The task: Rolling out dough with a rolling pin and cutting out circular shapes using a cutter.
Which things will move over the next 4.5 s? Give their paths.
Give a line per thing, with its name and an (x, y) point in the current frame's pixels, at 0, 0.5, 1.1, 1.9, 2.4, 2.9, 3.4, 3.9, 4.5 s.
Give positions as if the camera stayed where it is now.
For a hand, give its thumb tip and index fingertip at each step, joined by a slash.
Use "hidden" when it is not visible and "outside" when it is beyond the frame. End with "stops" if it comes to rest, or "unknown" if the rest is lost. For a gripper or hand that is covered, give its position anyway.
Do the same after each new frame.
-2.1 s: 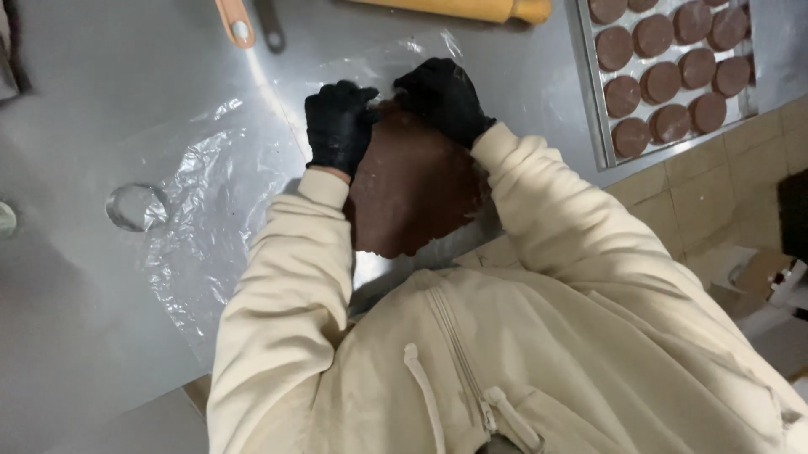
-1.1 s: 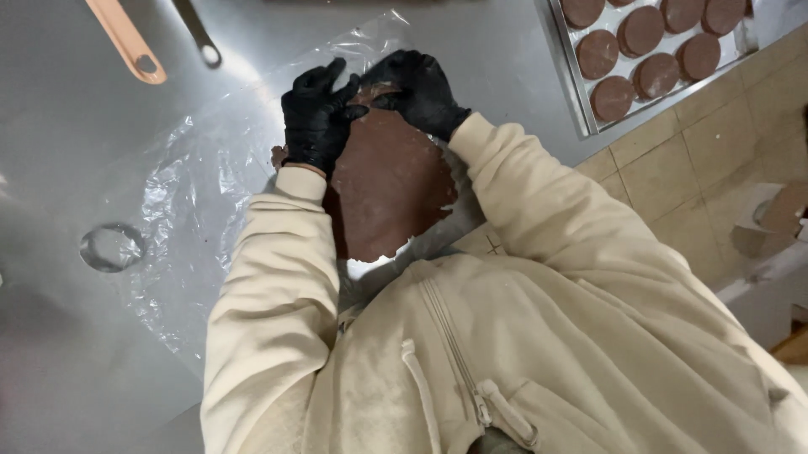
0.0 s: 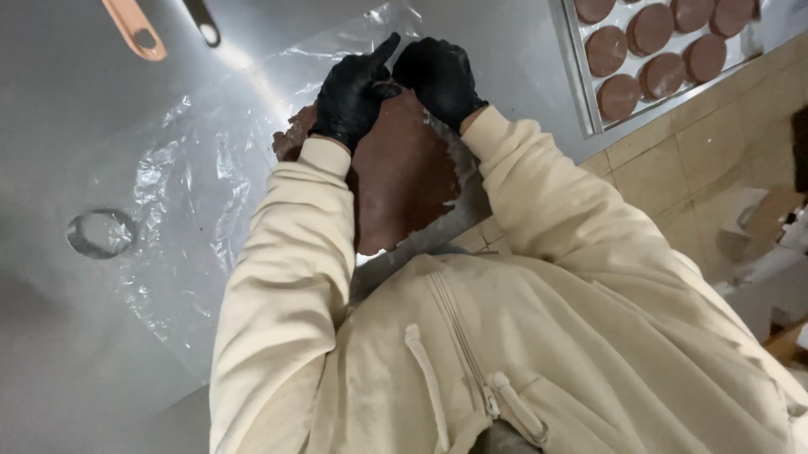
flat sheet of brown dough: (376, 168) (381, 169) (406, 161) stops
left hand: (396, 89)/(395, 36) (334, 144)/(306, 96) (317, 130)/(299, 82) (301, 113)/(288, 79) (322, 139)/(318, 100) (392, 151)/(364, 95) (420, 166)/(390, 108) (460, 212)/(444, 166) (486, 265)/(501, 246)
right hand: (404, 68)/(399, 70) (365, 152)/(354, 75) (350, 130)/(332, 76) (339, 116)/(330, 103) (321, 147)/(308, 96) (377, 114)/(375, 64) (401, 110)/(398, 68) (466, 193)/(462, 146) (475, 226)/(458, 204)

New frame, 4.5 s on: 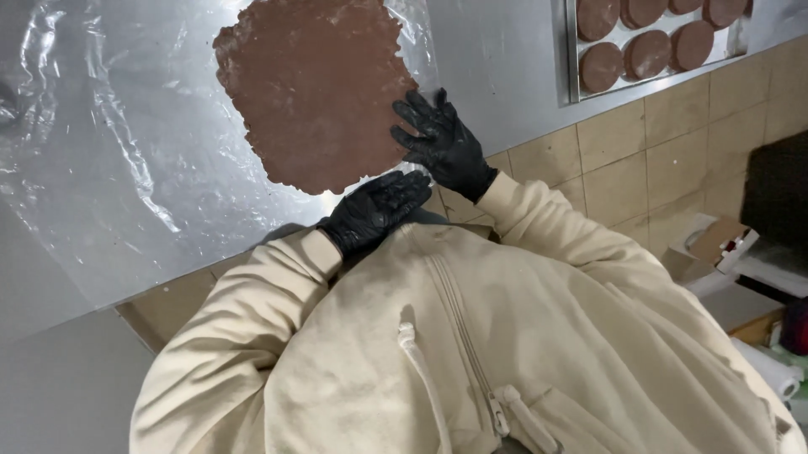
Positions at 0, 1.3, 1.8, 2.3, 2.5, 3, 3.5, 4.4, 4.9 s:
clear plastic sheet: (215, 107) (215, 107) (215, 107) (215, 107) (215, 107) (215, 107) (215, 107) (215, 107) (324, 77)
left hand: (410, 202)/(429, 184) (447, 162)/(453, 137) (434, 175)/(438, 155) (338, 143)/(323, 108) (336, 134)/(298, 89) (340, 127)/(285, 75) (350, 49)/outside (325, 66)/outside (173, 143)/(125, 139)
right hand: (404, 158)/(390, 129) (368, 145)/(371, 75) (344, 168)/(330, 91) (379, 82)/(410, 10) (382, 79)/(416, 13) (388, 70)/(402, 9) (375, 32)/outside (366, 7)/outside outside

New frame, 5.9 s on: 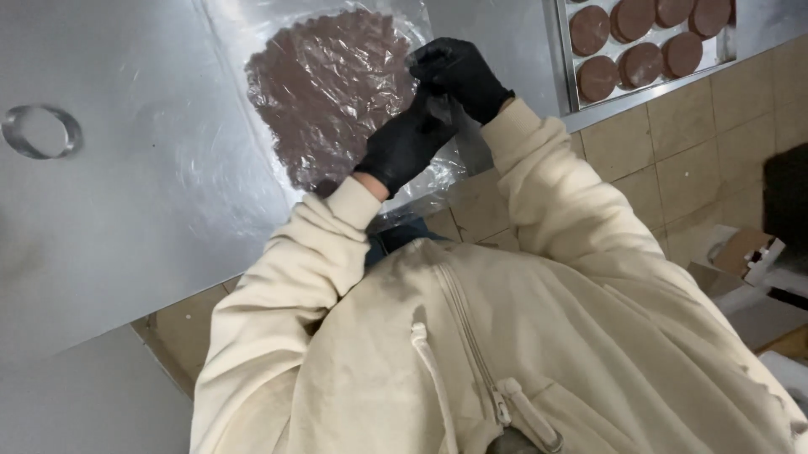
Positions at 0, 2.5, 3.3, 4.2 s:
clear plastic sheet: (347, 107) (418, 87) stops
wooden rolling pin: hidden (369, 24) (378, 92) (389, 197)
left hand: (446, 121)/(417, 71) outside (293, 72)/(266, 46) (336, 224)/(284, 192)

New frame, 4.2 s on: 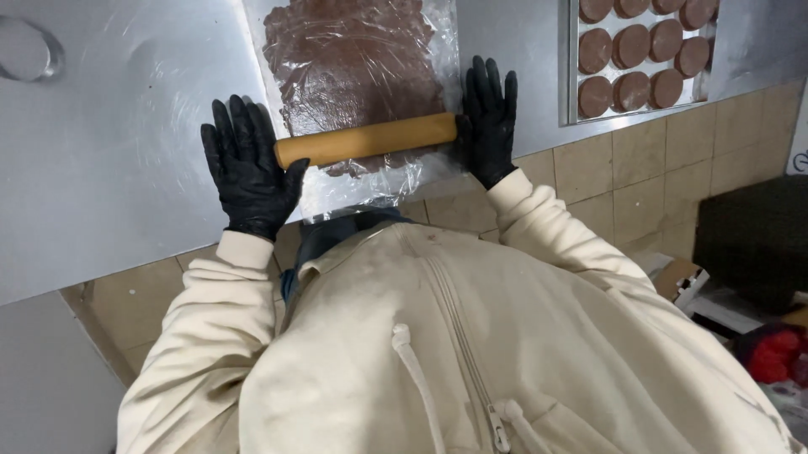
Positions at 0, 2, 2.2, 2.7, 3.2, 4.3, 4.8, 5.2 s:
clear plastic sheet: (360, 88) (360, 88) (360, 88) (360, 88) (360, 88) (360, 88) (398, 92) (383, 56)
wooden rolling pin: (366, 140) outside (397, 17) (391, 159) (358, 152) outside stops
left hand: (305, 154)/(254, 103) outside outside (341, 190)/(316, 134) (327, 187)/(312, 146) (191, 135)/(139, 97) (325, 157)/(302, 106) (326, 153)/(255, 79)
right hand: (461, 111)/(469, 67) outside (471, 17)/outside (471, 177)/(494, 137) (499, 151)/(542, 102) (469, 140)/(488, 146) (424, 205)/(397, 157) (349, 130)/(360, 56)

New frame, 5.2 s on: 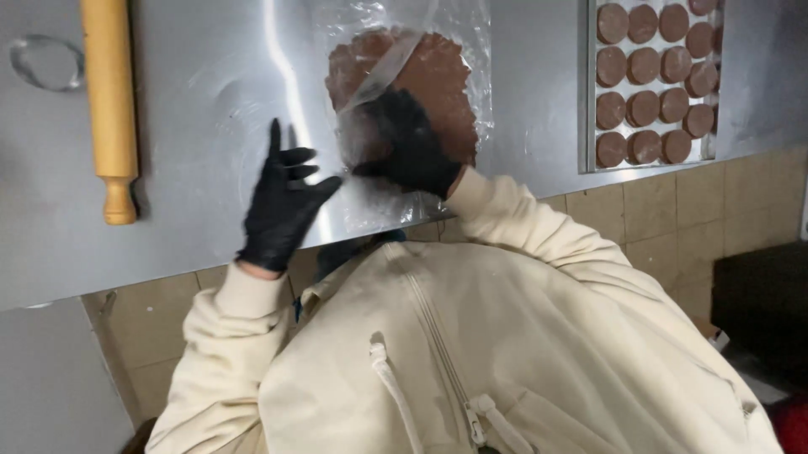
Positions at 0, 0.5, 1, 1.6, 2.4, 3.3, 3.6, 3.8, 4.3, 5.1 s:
clear plastic sheet: (391, 107) (317, 85) (222, 116) stops
round metal ring cutter: (48, 63) (48, 63) (48, 63) (181, 110) (310, 155) hidden hidden hidden hidden (329, 147)
left hand: (339, 181)/(282, 123) (237, 156)/(234, 134) (29, 124)/(15, 106) unknown
right hand: (360, 165)/(369, 104) (411, 89)/(430, 38) (422, 75)/(446, 27) (395, 114)/(405, 74) (358, 168)/(342, 140) (275, 158)/(268, 93) (282, 154)/(279, 95) (281, 154)/(276, 96) (297, 151)/(289, 93) (318, 158)/(314, 135)

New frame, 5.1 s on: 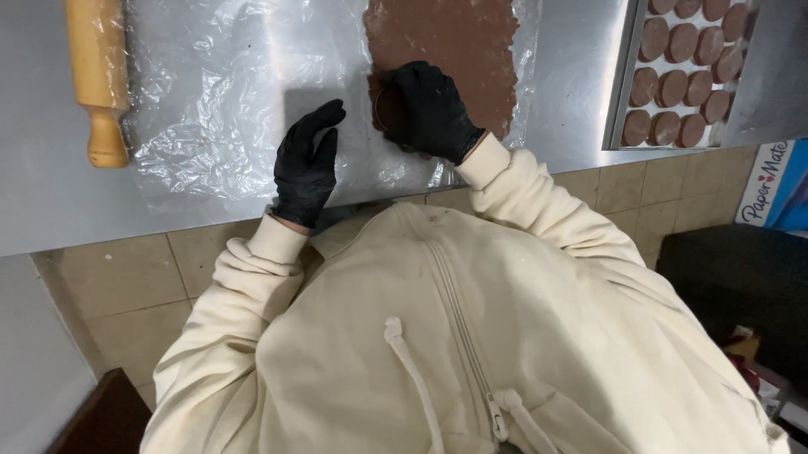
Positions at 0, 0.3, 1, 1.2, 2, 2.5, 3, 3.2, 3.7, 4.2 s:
round metal ring cutter: (399, 111) (402, 109) (435, 109) (440, 133) (427, 132) hidden hidden hidden (430, 144) (424, 139)
left hand: (333, 131)/(337, 108) (336, 132)/(338, 106) (346, 114)/(347, 84) (334, 126)/(334, 100) (303, 124)/(303, 101) (308, 124)/(309, 101) (306, 127)/(305, 101) (308, 122)/(309, 101) (330, 132)/(332, 110) (339, 140)/(340, 116)
right hand: (385, 123)/(383, 95) (384, 114)/(383, 94) (423, 123)/(426, 82) (420, 144)/(423, 117) (469, 108)/(473, 80) (379, 109)/(399, 56) (384, 117)/(403, 62) (384, 120)/(404, 65) (420, 171)/(433, 103) (410, 155)/(404, 117)

